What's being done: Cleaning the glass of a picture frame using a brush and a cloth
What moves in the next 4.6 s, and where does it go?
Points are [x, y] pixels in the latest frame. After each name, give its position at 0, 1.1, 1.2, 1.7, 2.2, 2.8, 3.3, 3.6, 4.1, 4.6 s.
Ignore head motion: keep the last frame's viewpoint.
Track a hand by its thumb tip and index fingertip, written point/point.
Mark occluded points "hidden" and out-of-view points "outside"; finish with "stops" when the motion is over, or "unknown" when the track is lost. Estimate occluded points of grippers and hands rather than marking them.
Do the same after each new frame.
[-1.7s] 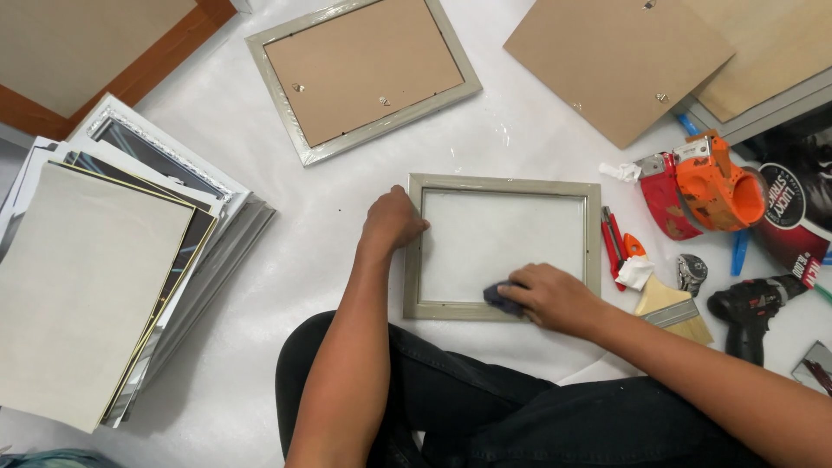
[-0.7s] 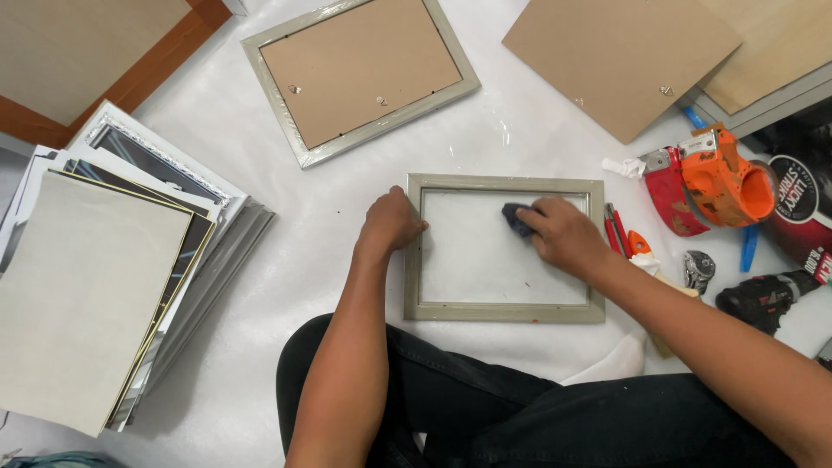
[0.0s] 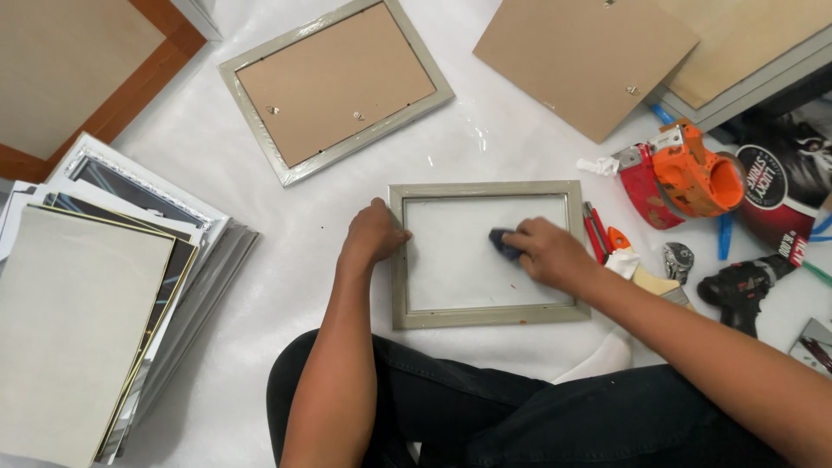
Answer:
dark blue cloth: [506, 243] [536, 240] [532, 241] [527, 257] [525, 264] [515, 221] [511, 250] [516, 215] [485, 197] [492, 255]
clear picture frame pane: [487, 254] [487, 254] [487, 254] [487, 254] [487, 254] [493, 232] stops
left hand: [407, 235]/[384, 219] [548, 224]/[540, 218] [534, 214]/[538, 223] [518, 211]/[546, 227] [528, 219]/[555, 246] [521, 235]/[517, 222] [514, 257]/[512, 247] [524, 225]/[520, 217] [514, 197]/[502, 194] [515, 262]/[519, 251]
right hand: [528, 253]/[509, 239] [539, 228]/[533, 211] [537, 226]/[536, 208] [549, 219]/[535, 216] [554, 230]/[551, 215] [640, 163]/[629, 160] [684, 154]/[669, 151] [687, 153]/[671, 151] [674, 161]/[661, 161] [675, 167]/[661, 166]

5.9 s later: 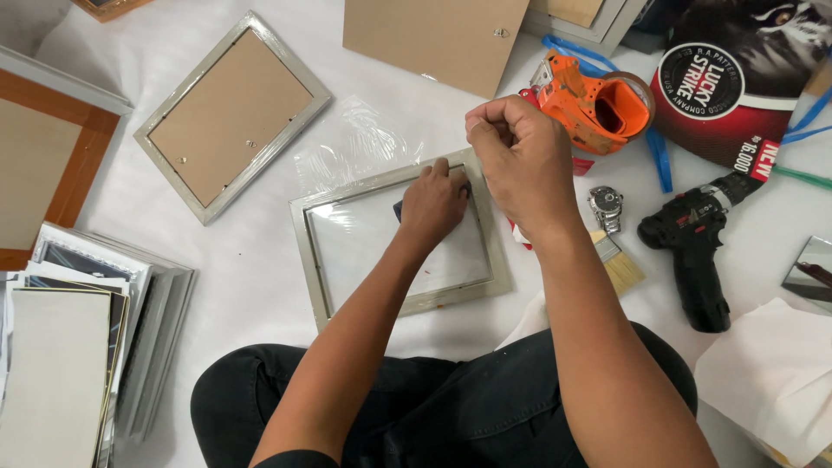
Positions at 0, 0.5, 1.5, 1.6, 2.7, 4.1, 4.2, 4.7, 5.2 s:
dark blue cloth: [432, 200] [455, 273] [441, 238] [446, 269] [430, 264] [416, 246] [406, 218] [402, 250] [393, 223]
clear picture frame pane: [400, 233] [407, 242] [404, 248] [398, 250] [386, 250] [387, 243] stops
left hand: [463, 195]/[458, 187] [487, 276]/[483, 268] [472, 236]/[469, 231] [478, 270]/[475, 264] [462, 265]/[451, 255] [432, 252]/[427, 239] [421, 221]/[414, 211] [428, 245]/[424, 241] [412, 220]/[406, 216]
right hand: [473, 129]/[467, 131] [475, 139]/[466, 141] [462, 145]/[459, 148] [458, 149]/[455, 153] [442, 149]/[441, 152] [423, 165]/[423, 171] [422, 165]/[422, 171] [423, 165]/[423, 170] [415, 170]/[414, 174]

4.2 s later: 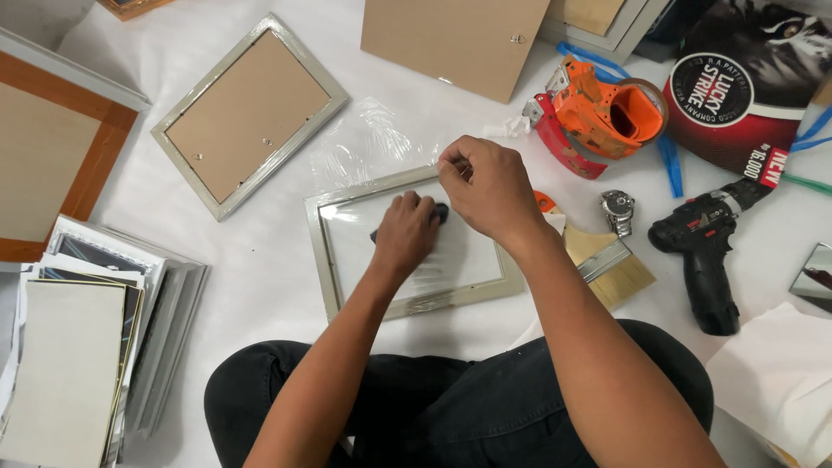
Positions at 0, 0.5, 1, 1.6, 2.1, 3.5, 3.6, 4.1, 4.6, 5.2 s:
dark blue cloth: [421, 218] [417, 249] [409, 223] [421, 266] [403, 216] [408, 245] [410, 267] [393, 220] [395, 253] [375, 217]
left hand: [436, 222]/[429, 212] [441, 245]/[438, 241] [426, 221]/[421, 217] [437, 269]/[430, 264] [422, 216]/[415, 213] [426, 245]/[418, 240] [428, 271]/[421, 266] [408, 222]/[400, 215] [411, 257]/[401, 251] [387, 222]/[379, 216]
right hand: [447, 166]/[446, 172] [448, 166]/[447, 172] [440, 171]/[438, 175] [441, 181]/[438, 183] [435, 182]/[433, 185] [433, 198]/[434, 193] [432, 202]/[434, 197] [432, 221]/[434, 206] stops

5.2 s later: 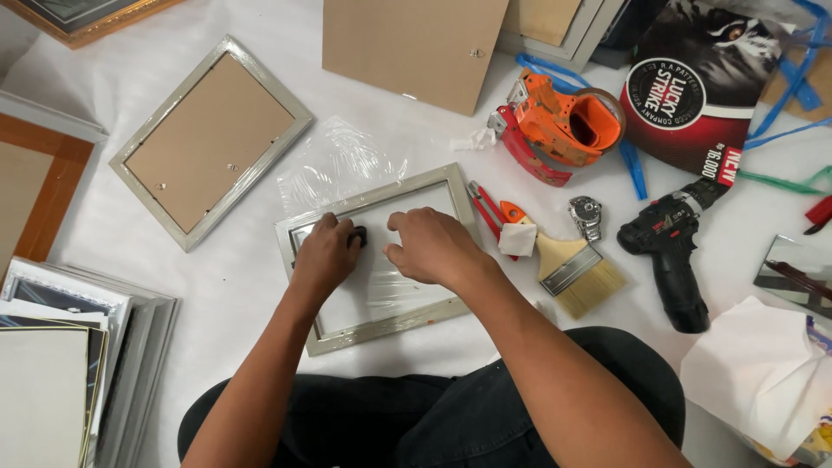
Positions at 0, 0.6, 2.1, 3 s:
dark blue cloth: [343, 241] [359, 317] [297, 303] [315, 264]
left hand: [356, 245]/[347, 239] [372, 322]/[365, 316] [321, 295]/[324, 293] [323, 271]/[307, 255]
right hand: [394, 248]/[395, 229] [394, 252]/[396, 234] [391, 263]/[392, 241] [410, 245]/[415, 226]

